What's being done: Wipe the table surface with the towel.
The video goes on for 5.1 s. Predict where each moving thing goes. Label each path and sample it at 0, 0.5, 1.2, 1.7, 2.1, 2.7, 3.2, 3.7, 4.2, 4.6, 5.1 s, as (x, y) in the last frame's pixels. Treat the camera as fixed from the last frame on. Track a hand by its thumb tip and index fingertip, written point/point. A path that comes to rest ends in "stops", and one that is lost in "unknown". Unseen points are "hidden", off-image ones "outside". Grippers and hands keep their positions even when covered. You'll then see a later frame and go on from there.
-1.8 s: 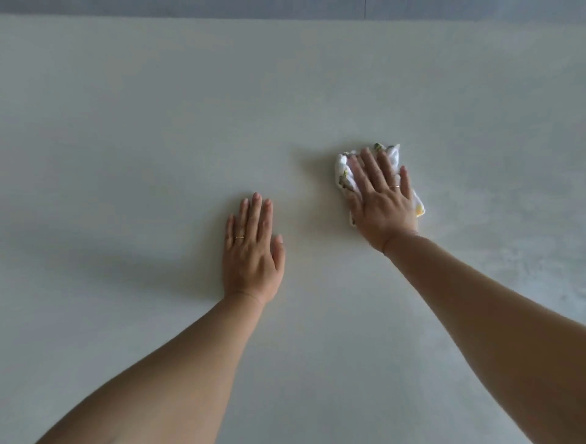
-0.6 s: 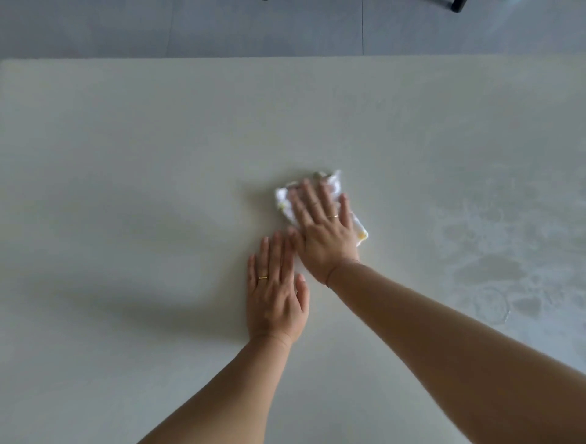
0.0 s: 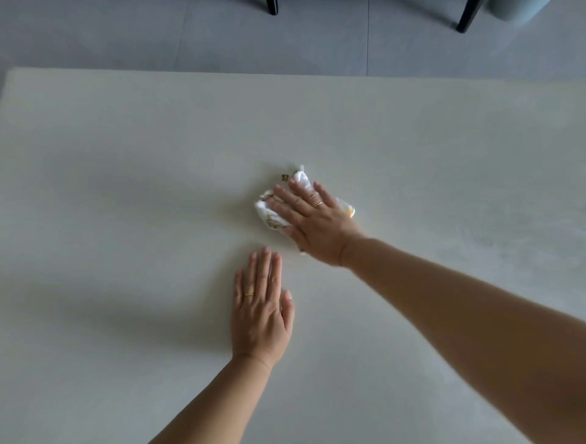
white patterned towel: (300, 205) (327, 166) (382, 95) (387, 95) (361, 111) (380, 165) (415, 194) (443, 211) (446, 246) (492, 272) (502, 339)
left hand: (283, 292)/(272, 258) (302, 189)/(288, 161) (309, 197)/(290, 167) (307, 196)/(290, 166) (307, 196)/(289, 166) (311, 195)/(290, 166) (367, 238)/(340, 208) (369, 240)/(342, 209) (367, 241)/(345, 208) (359, 240)/(344, 206) (362, 248)/(343, 216)
right hand: (286, 224)/(272, 195) (307, 183)/(297, 156) (361, 92)/(364, 68) (368, 99)/(365, 71) (341, 122)/(338, 95) (364, 185)/(356, 154) (393, 206)/(396, 173) (416, 218)/(424, 188) (421, 253)/(426, 222) (468, 277)/(474, 243) (473, 341)/(486, 306)

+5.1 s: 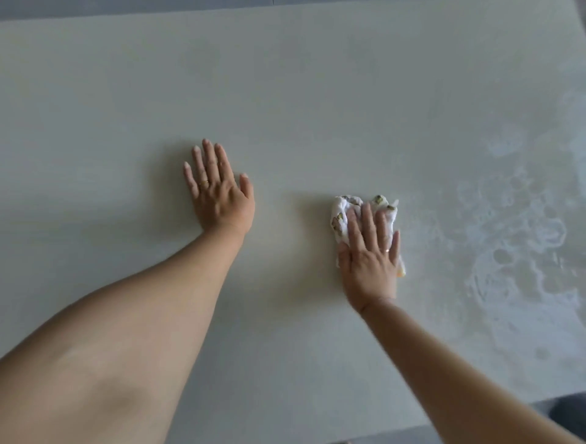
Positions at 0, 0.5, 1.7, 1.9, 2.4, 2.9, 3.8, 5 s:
white patterned towel: (367, 234) (378, 276) (306, 424) (370, 402) (418, 440) (408, 424) (458, 402) (445, 394)
left hand: (238, 177)/(214, 148) (265, 309)/(243, 278) (263, 337)/(239, 299) (261, 388)/(236, 345) (283, 383)/(272, 362) (396, 422)/(399, 405) (411, 385)/(425, 375) (437, 421)/(419, 374)
right hand: (344, 241)/(353, 209) (357, 285)/(364, 250) outside/(275, 415) (360, 432)/(345, 395) (415, 433)/(392, 403) (430, 420)/(400, 393) outside/(463, 383) (471, 395)/(469, 379)

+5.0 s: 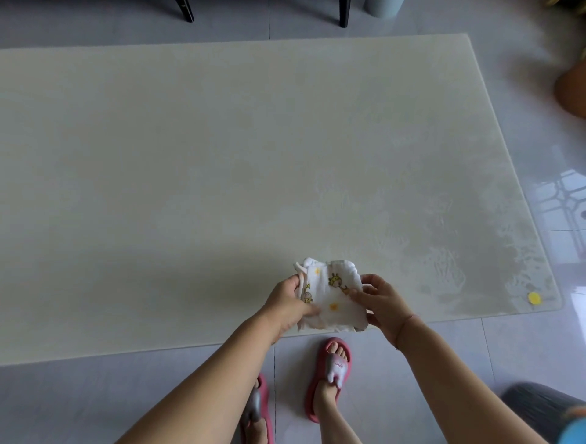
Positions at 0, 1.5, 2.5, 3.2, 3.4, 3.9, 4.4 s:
white patterned towel: (331, 295) (326, 301) (344, 238) (305, 220) (335, 193) (348, 167) (330, 156)
left hand: (322, 310)/(317, 284) (288, 254)/(274, 229) (284, 253)/(274, 229) (285, 255)/(274, 233) (283, 257)/(274, 232) (284, 258)/(275, 232) (275, 168)/(261, 152)
right hand: (349, 294)/(350, 285) (302, 316)/(301, 286) (325, 249)/(319, 224) (285, 222)/(291, 198) (317, 196)/(319, 174) (331, 160)/(342, 142) (309, 152)/(320, 133)

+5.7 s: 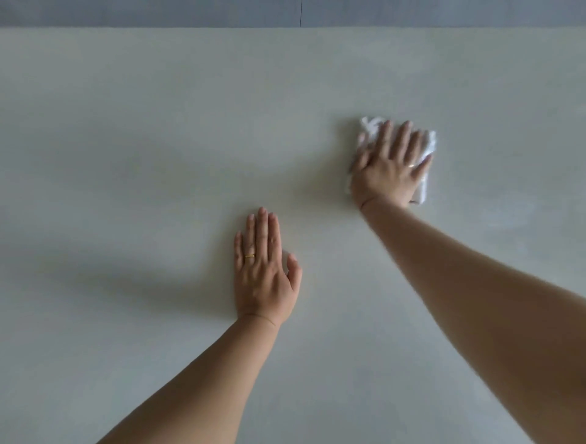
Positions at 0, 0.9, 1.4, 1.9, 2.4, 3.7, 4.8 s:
white patterned towel: (393, 161) (387, 109) (334, 91) (309, 68) (366, 67) (495, 140) (437, 276)
left hand: (286, 255)/(266, 219) (309, 159)/(282, 131) (310, 161)/(283, 134) (308, 163)/(282, 135) (308, 162)/(281, 135) (329, 182)/(304, 148) (374, 251)/(362, 212)
right hand: (361, 149)/(384, 122) (359, 96)/(377, 70) (310, 85)/(320, 55) (281, 63)/(286, 35) (340, 59)/(351, 29) (465, 129)/(491, 104) (401, 287)/(408, 250)

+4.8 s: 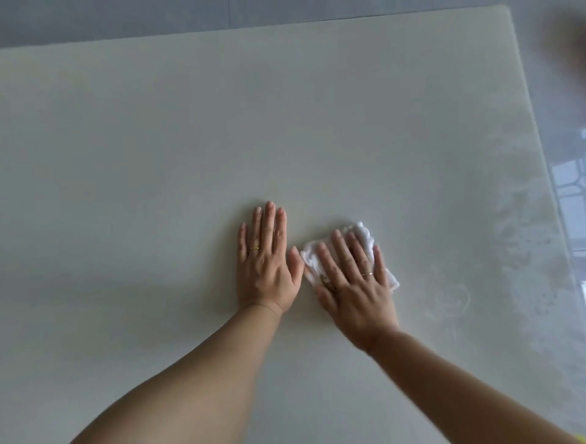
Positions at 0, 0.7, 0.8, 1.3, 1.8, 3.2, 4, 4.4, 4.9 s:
white patterned towel: (349, 265) (422, 280) (376, 313) (365, 381) (389, 426) outside (406, 393) (463, 338) (446, 308)
left hand: (289, 249)/(275, 212) (292, 248)/(278, 210) (291, 249)/(277, 210) (295, 264)/(275, 231) (339, 383)/(322, 342) (340, 383)/(324, 340) (339, 385)/(323, 341) (336, 384)/(320, 341) (400, 284)/(374, 246)
right hand: (317, 280)/(322, 243) (393, 274)/(417, 243) (345, 312)/(365, 277) (336, 391)/(342, 349) outside/(361, 399) outside/(488, 408) (377, 401)/(386, 360) (431, 328)/(454, 300) (417, 326)/(413, 287)

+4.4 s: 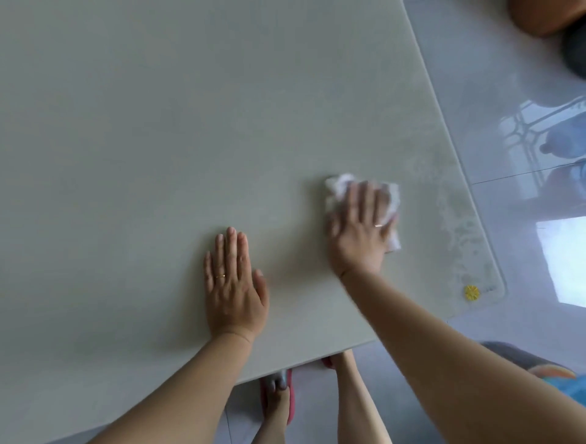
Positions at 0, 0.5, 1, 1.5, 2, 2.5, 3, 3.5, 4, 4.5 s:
white patterned towel: (363, 213) (344, 189) (339, 142) (317, 99) (328, 58) (316, 25) (307, 49) outside outside outside
left hand: (252, 270)/(236, 237) (294, 166)/(268, 137) (293, 143)/(271, 116) (294, 141)/(269, 120) (292, 143)/(269, 118) (292, 144)/(269, 119) (262, 39)/(236, 14) (260, 46)/(234, 23) stops
right hand: (334, 209)/(352, 182) (320, 207)/(314, 176) (323, 159)/(311, 133) (302, 116)/(289, 90) (311, 74)/(304, 46) (297, 35)/(292, 11) (288, 67)/(276, 43) (286, 6)/outside outside outside

